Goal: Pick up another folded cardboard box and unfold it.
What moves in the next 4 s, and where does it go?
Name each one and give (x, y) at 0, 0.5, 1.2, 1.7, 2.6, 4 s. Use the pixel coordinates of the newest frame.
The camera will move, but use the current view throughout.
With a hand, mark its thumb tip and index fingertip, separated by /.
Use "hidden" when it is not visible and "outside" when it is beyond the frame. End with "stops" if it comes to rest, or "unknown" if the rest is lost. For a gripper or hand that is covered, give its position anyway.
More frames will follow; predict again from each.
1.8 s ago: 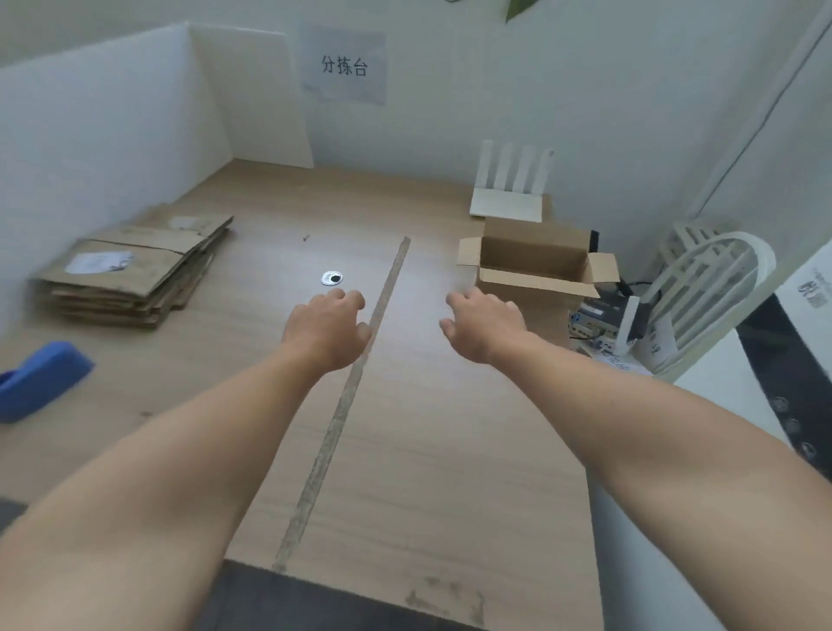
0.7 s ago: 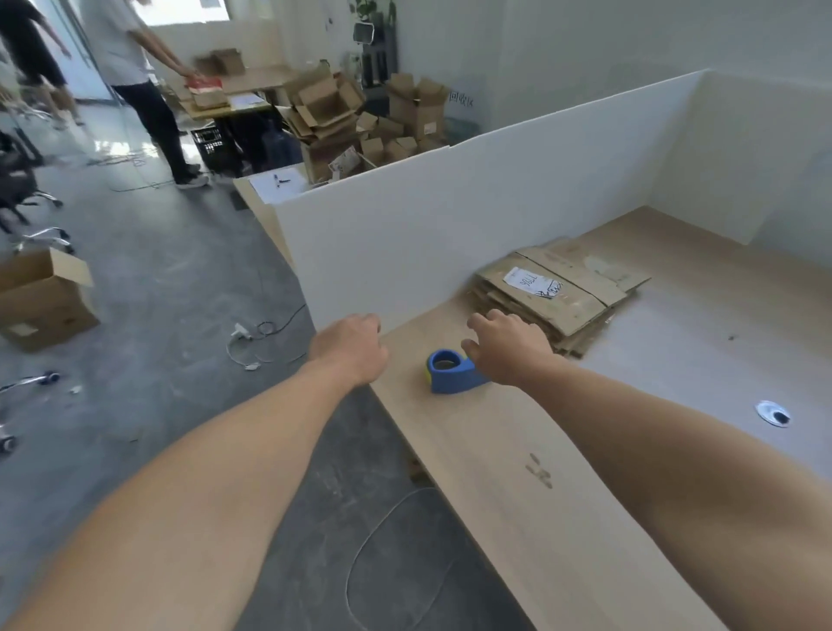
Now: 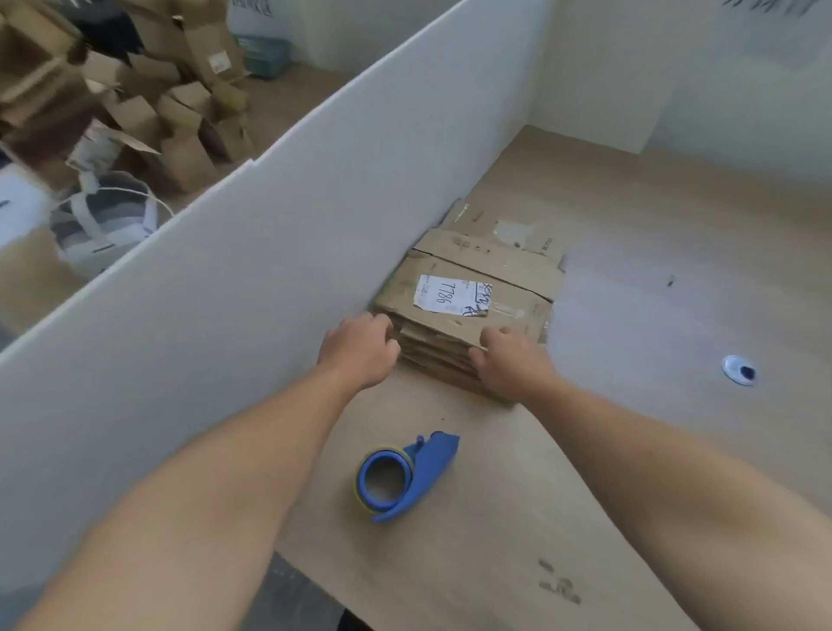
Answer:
brown cardboard box with handwritten white label: (471, 289) (472, 296) (525, 343) (630, 405) (692, 494) (659, 515)
left hand: (388, 335)/(384, 327) (431, 299)/(422, 276) (473, 342)/(459, 312) (608, 426)/(583, 350) (657, 539)/(606, 378) (616, 489)/(629, 393)
right hand: (474, 344)/(486, 344) (509, 314)/(538, 328) (596, 374)/(605, 378) (710, 446)/(719, 442) (764, 541)/(805, 487) (706, 531)/(792, 490)

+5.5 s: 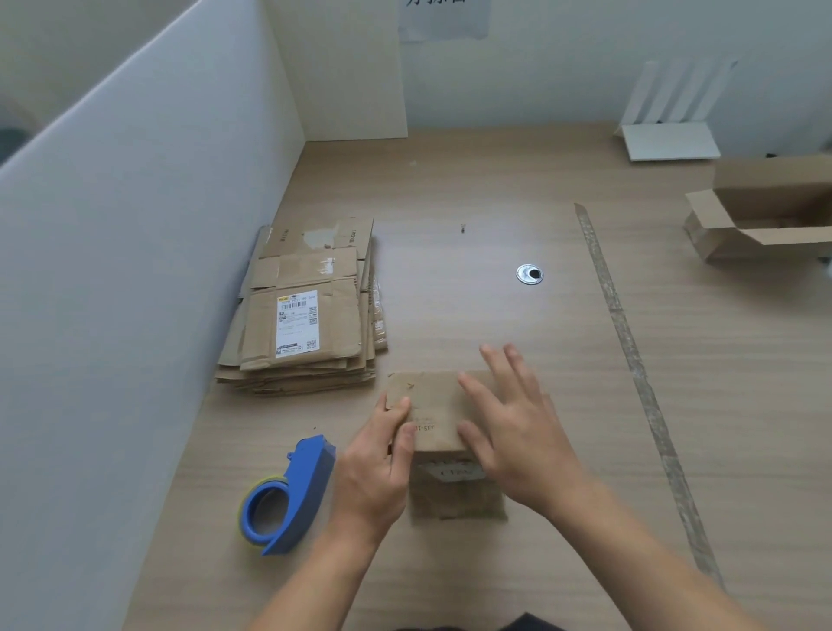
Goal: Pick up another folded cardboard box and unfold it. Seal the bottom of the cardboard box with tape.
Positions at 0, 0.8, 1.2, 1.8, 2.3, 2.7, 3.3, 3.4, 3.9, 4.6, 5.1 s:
brown cardboard box with handwritten white label: (447, 440) (438, 446) (436, 445) (451, 447) (473, 461) (482, 452) stops
blue tape dispenser: (289, 497) (301, 480) (310, 465) (392, 385) (438, 396) (432, 401) (415, 403) (422, 405) (433, 402) (437, 404) (439, 407)
left hand: (407, 423)/(408, 397) (310, 483)/(278, 439) (311, 467)/(290, 417) (383, 422)/(415, 373) (405, 427)/(448, 390) (411, 438)/(445, 391) (392, 442)/(422, 387) (395, 442)/(427, 390) (409, 437)/(442, 387) (413, 439)/(445, 388) (421, 438)/(446, 380)
right hand: (464, 420)/(466, 381) (445, 413)/(424, 381) (438, 419)/(427, 390) (475, 396)/(466, 361) (472, 392)/(466, 357) (471, 384)/(470, 391) (525, 378)/(527, 381) (540, 378)/(540, 382) (533, 385)/(540, 390) (501, 403)/(498, 409) (490, 383)/(488, 416)

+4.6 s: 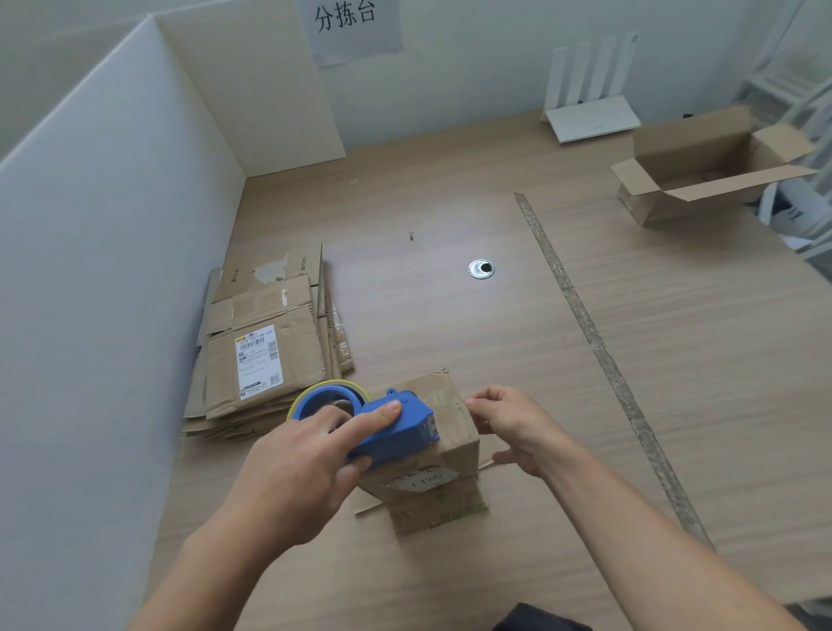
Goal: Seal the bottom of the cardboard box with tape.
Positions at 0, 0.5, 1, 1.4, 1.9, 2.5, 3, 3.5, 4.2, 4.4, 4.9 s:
brown cardboard box with handwritten white label: (429, 458) (429, 461) (406, 466) (355, 462) (340, 472) (326, 481) (286, 493) (301, 476) (311, 469) (306, 469) (223, 483)
blue tape dispenser: (367, 422) (366, 423) (323, 452) (210, 523) (191, 553) (133, 575) (223, 553) (259, 545) (256, 511) (226, 487) (228, 495)
left hand: (366, 458)/(392, 401) (373, 455)/(391, 393) (321, 447)/(345, 381) (219, 504)/(250, 440) (215, 525)/(226, 486) (129, 556)/(193, 491) (230, 534)/(262, 486) (257, 525)/(287, 478) (258, 529)/(258, 467) (232, 526)/(238, 471) (236, 540)/(228, 504)
right hand: (461, 402)/(461, 408) (444, 385)/(447, 417) (422, 388)/(428, 417) (426, 380)/(421, 404) (416, 389)/(416, 397) (408, 391)/(409, 410) (366, 413)/(380, 398) (326, 471)/(341, 428) (341, 462)/(350, 430) (334, 464)/(347, 439) (298, 487)/(277, 465)

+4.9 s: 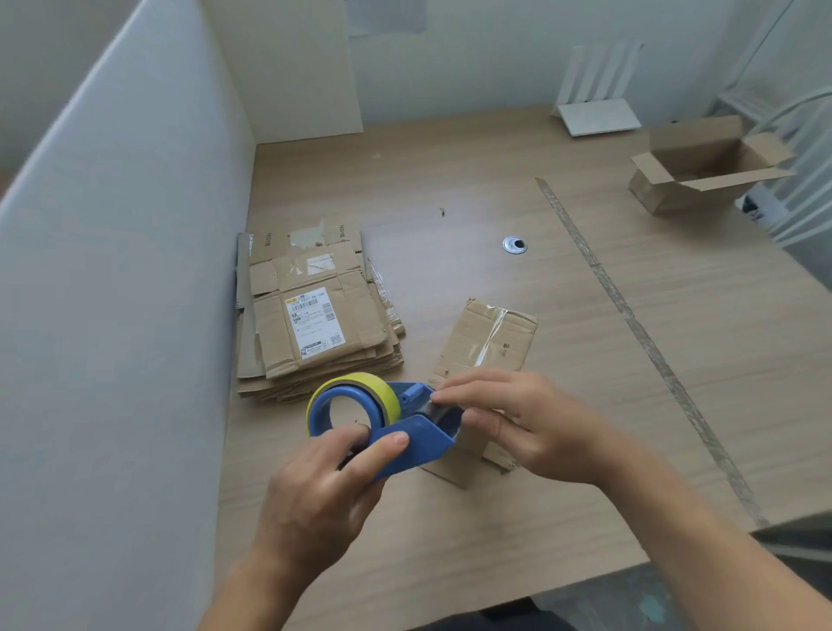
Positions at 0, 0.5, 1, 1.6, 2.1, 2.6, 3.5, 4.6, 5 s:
brown cardboard box with handwritten white label: (484, 371) (484, 371) (484, 371) (484, 371) (484, 371) (484, 371) (484, 371) (463, 378) (460, 374)
blue tape dispenser: (383, 422) (400, 424) (417, 432) (392, 429) (411, 426) (344, 422) (345, 390) (370, 392) (373, 393)
left hand: (385, 467)/(399, 425) (393, 472)/(417, 427) (387, 470)/(416, 385) (370, 461)/(396, 382) (403, 453)/(420, 376) (344, 432)/(381, 366) (369, 387)/(379, 363) (391, 390)/(401, 361) (393, 390)/(402, 364)
right hand: (464, 407)/(433, 391) (465, 379)/(460, 379) (494, 404)/(486, 398) (454, 395)/(443, 388) (478, 399)/(475, 393) (530, 393)/(529, 407) (501, 388)/(503, 397) (488, 393)/(501, 409) (492, 389)/(491, 380)

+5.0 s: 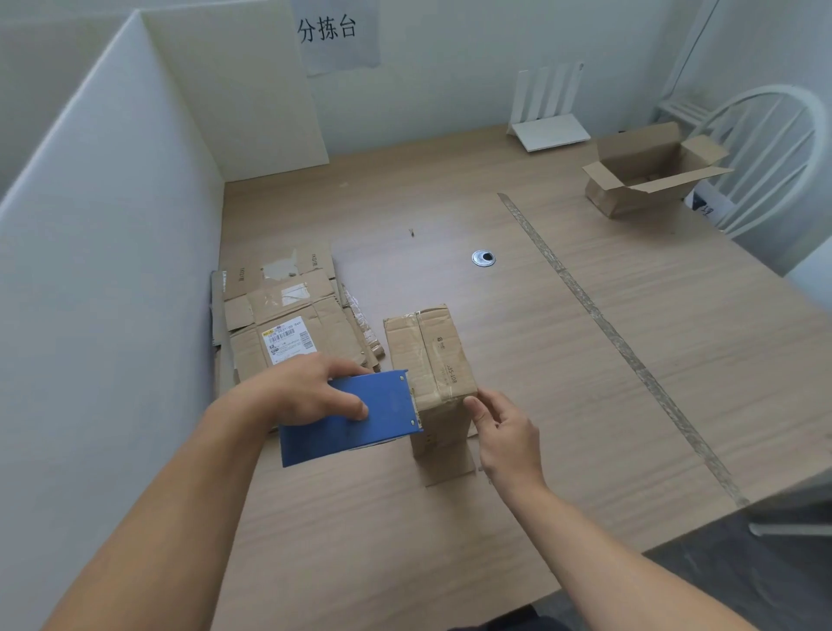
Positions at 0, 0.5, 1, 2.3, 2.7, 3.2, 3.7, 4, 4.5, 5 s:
brown cardboard box with handwritten white label: (434, 388) (436, 387) (436, 385) (436, 382) (430, 384) (434, 383) (443, 376) (460, 359) (461, 350) (460, 359)
blue tape dispenser: (351, 415) (355, 418) (358, 424) (355, 416) (349, 441) (343, 403) (336, 399) (355, 390) (372, 390) (382, 359)
left hand: (370, 410)/(377, 383) (373, 412)/(376, 385) (371, 415)/(379, 384) (367, 405)/(368, 359) (350, 429)/(334, 385) (339, 395)/(314, 355) (338, 389)/(298, 357) (361, 383)/(314, 350) (375, 401)/(335, 358) (385, 375)/(349, 329)
right hand: (468, 399)/(468, 391) (469, 405)/(474, 387) (482, 380)/(480, 353) (414, 414)/(419, 385) (424, 417)/(414, 379) (432, 427)/(425, 383) (487, 393)/(449, 367) (477, 366)/(449, 321) (440, 369)/(434, 341) (483, 368)/(438, 345)

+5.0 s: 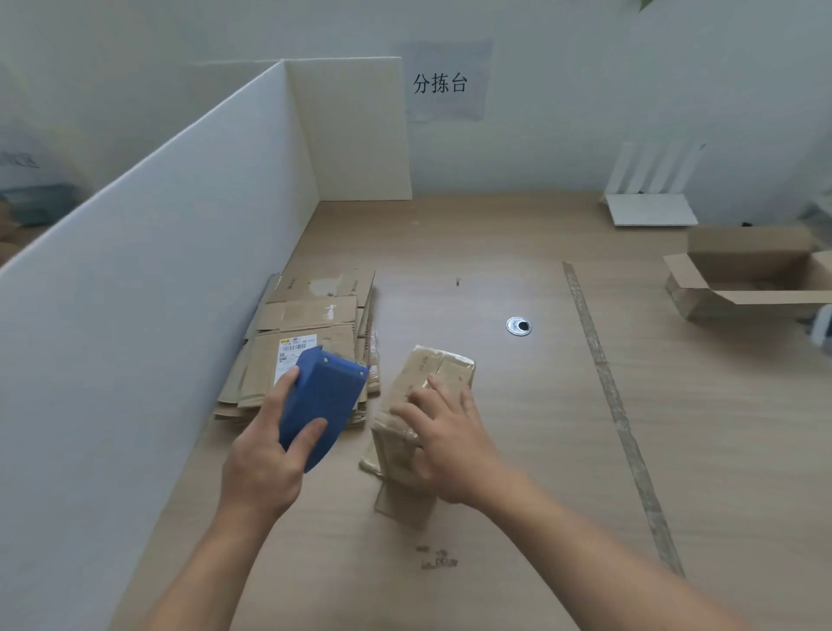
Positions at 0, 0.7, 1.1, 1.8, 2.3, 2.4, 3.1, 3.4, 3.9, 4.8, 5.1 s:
brown cardboard box with handwritten white label: (419, 427) (426, 432) (430, 433) (430, 433) (430, 433) (430, 433) (428, 428) (429, 426) (430, 414) stops
blue tape dispenser: (318, 403) (327, 435) (344, 446) (300, 469) (321, 444) (322, 441) (329, 443) (331, 442) (343, 438) (313, 447) (342, 442)
left hand: (321, 419)/(291, 367) (330, 470)/(330, 423) (342, 481)/(348, 429) (300, 465)/(337, 426) (334, 429)/(360, 412) (338, 427)/(362, 409) (345, 430)/(365, 417) (348, 431)/(368, 416) (359, 427)/(376, 410) (329, 431)/(349, 410) (348, 430)/(367, 393)
right hand: (408, 448)/(394, 406) (402, 419)/(400, 365) (397, 419)/(405, 421) (486, 429)/(496, 444) (489, 429)/(500, 451) (481, 429)/(490, 450) (470, 432)/(469, 463) (456, 443)/(466, 456) (442, 445)/(410, 405) (416, 426)/(405, 404) (414, 428)/(404, 407)

